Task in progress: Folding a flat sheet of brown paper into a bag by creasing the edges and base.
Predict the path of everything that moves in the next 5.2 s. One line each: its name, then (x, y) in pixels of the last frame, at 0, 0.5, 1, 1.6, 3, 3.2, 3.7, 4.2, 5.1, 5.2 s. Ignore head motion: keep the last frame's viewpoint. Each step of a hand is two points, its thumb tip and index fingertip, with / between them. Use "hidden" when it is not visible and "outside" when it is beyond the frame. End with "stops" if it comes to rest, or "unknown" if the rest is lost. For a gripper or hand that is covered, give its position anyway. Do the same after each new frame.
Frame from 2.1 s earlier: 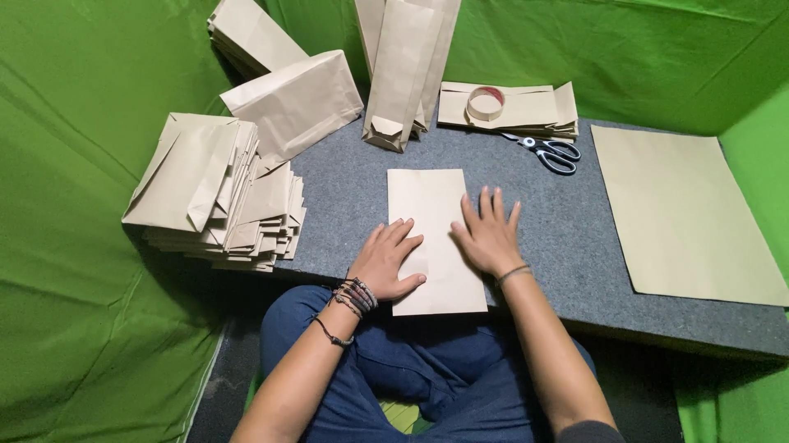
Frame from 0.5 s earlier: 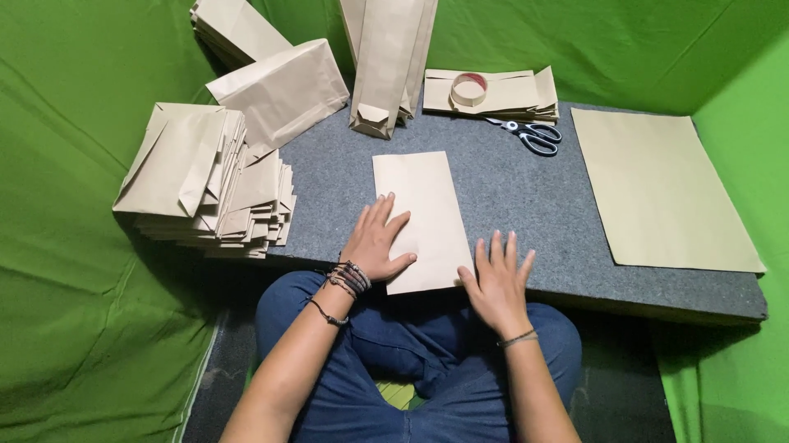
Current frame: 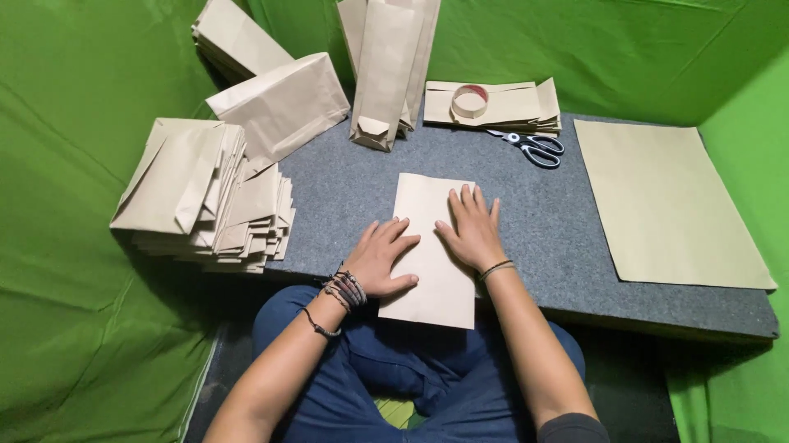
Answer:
folded brown paper sheet: (432, 247) (442, 252) (442, 255) (442, 256) (445, 236) stops
left hand: (417, 281)/(417, 238) (428, 212)/(426, 184) (420, 214)/(409, 186) (415, 213)/(397, 186) (419, 226)/(420, 197) (418, 226)/(420, 197) (418, 226)/(419, 198) (422, 228)/(420, 197) (433, 195)/(434, 171) (433, 195)/(434, 171)
right hand: (436, 223)/(452, 194) (433, 214)/(435, 195) (428, 221)/(428, 202) (428, 221)/(427, 202) (438, 214)/(451, 191) stops

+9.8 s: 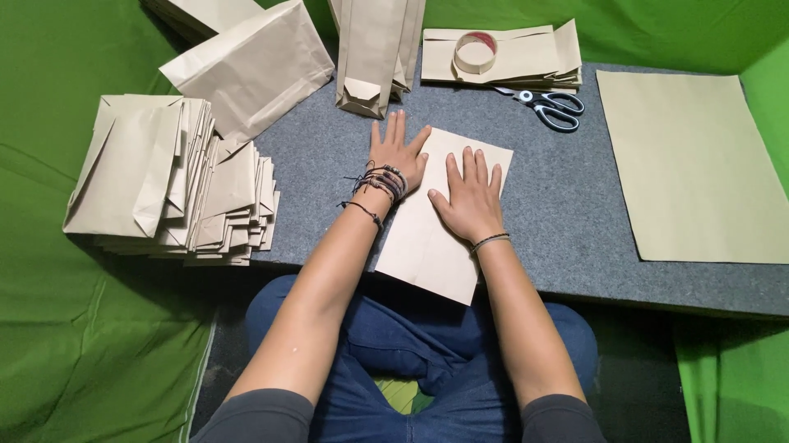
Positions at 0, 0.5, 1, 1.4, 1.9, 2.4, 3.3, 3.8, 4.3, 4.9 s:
folded brown paper sheet: (446, 213) (449, 213) (448, 213) (447, 212) (456, 204) stops
left hand: (425, 154)/(426, 128) (420, 177)/(426, 147) (426, 179)/(422, 145) (431, 163)/(426, 134) (411, 225)/(410, 185) (406, 224)/(413, 188) (399, 263)/(412, 198) (411, 248)/(415, 191) (434, 187)/(426, 156) (442, 157)/(428, 128)
right hand: (430, 190)/(450, 158) (432, 190)/(451, 158) (432, 189)/(452, 157) (432, 189)/(453, 157) (435, 183)/(455, 150) (418, 235)/(438, 197) stops

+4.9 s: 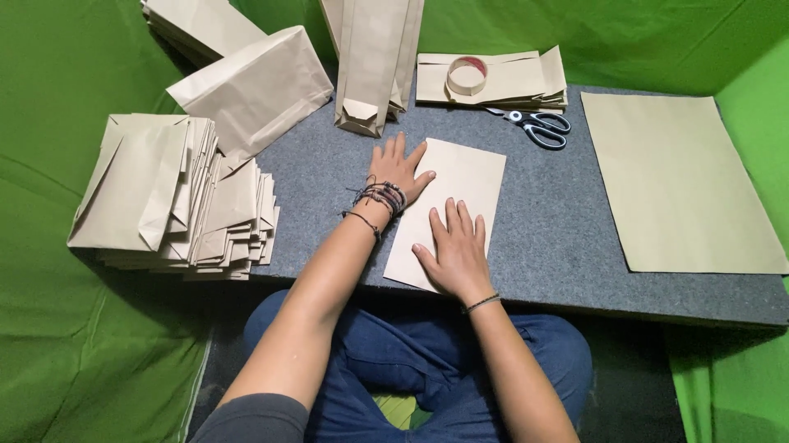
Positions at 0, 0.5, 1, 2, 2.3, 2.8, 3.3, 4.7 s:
left hand: (435, 172)/(421, 145) (401, 209)/(392, 172) (413, 253)/(422, 211) (412, 261)/(421, 235) (406, 249)/(410, 226) (403, 254)/(414, 239) (406, 241)/(399, 245) (406, 245)/(403, 248)
right hand: (414, 245)/(433, 213) (508, 219)/(513, 209) (492, 235)/(496, 221) (494, 262)/(484, 232) (485, 267)/(476, 240) (485, 258)/(480, 245) (484, 252)/(490, 255) (489, 251)/(495, 256)

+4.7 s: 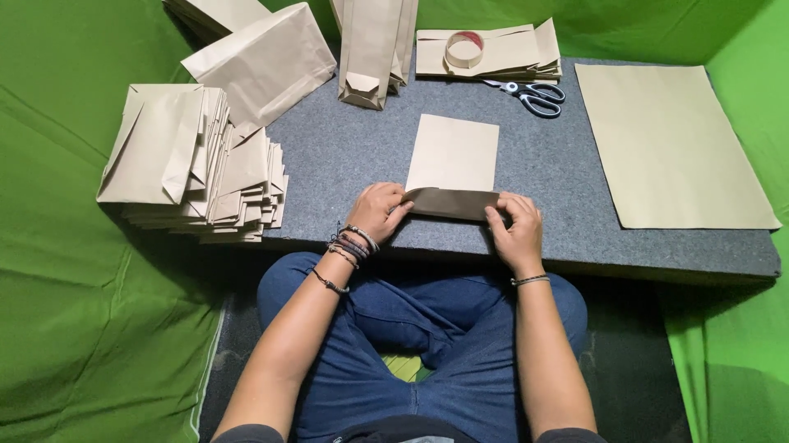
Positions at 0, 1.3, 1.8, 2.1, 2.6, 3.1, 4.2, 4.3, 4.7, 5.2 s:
folded brown paper sheet: (454, 172) (451, 176) (451, 176) (446, 170) (433, 168) (470, 162) (446, 164) (441, 164) (441, 175) (444, 167)
left hand: (409, 204)/(406, 209) (409, 211)/(396, 213) (410, 213)/(402, 210) (405, 220)/(409, 207) (444, 265)/(451, 228) (395, 210)/(401, 181) (423, 225)/(428, 188) (424, 225)/(425, 189) (425, 228)/(418, 187) (424, 235)/(420, 194)
right hand: (487, 208)/(493, 213) (478, 236)/(484, 232) (478, 232)/(483, 226) (495, 217)/(500, 218) (442, 244)/(463, 197) (534, 170)/(547, 160) (441, 225)/(453, 194) (435, 239)/(450, 200) (442, 263)/(445, 218) (486, 212)/(481, 203)

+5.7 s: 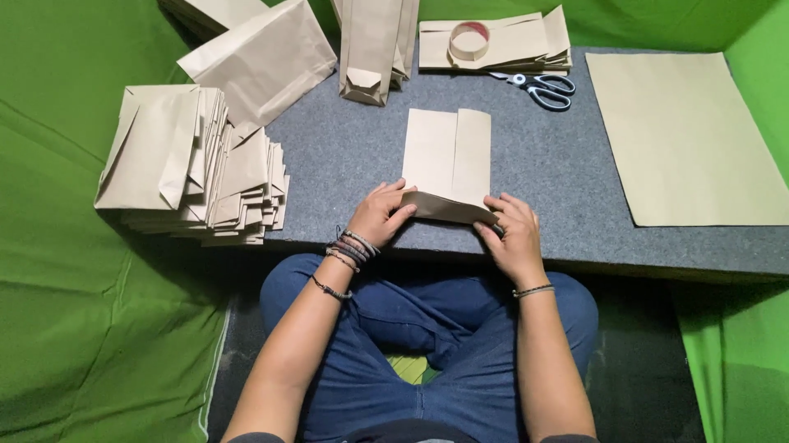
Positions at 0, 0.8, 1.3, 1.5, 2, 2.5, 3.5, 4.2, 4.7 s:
left hand: (413, 208)/(419, 202) (406, 225)/(399, 217) (404, 222)/(392, 217) (404, 215)/(393, 214) stops
right hand: (476, 226)/(478, 218) (477, 227)/(484, 226) (478, 226)/(491, 227) stops

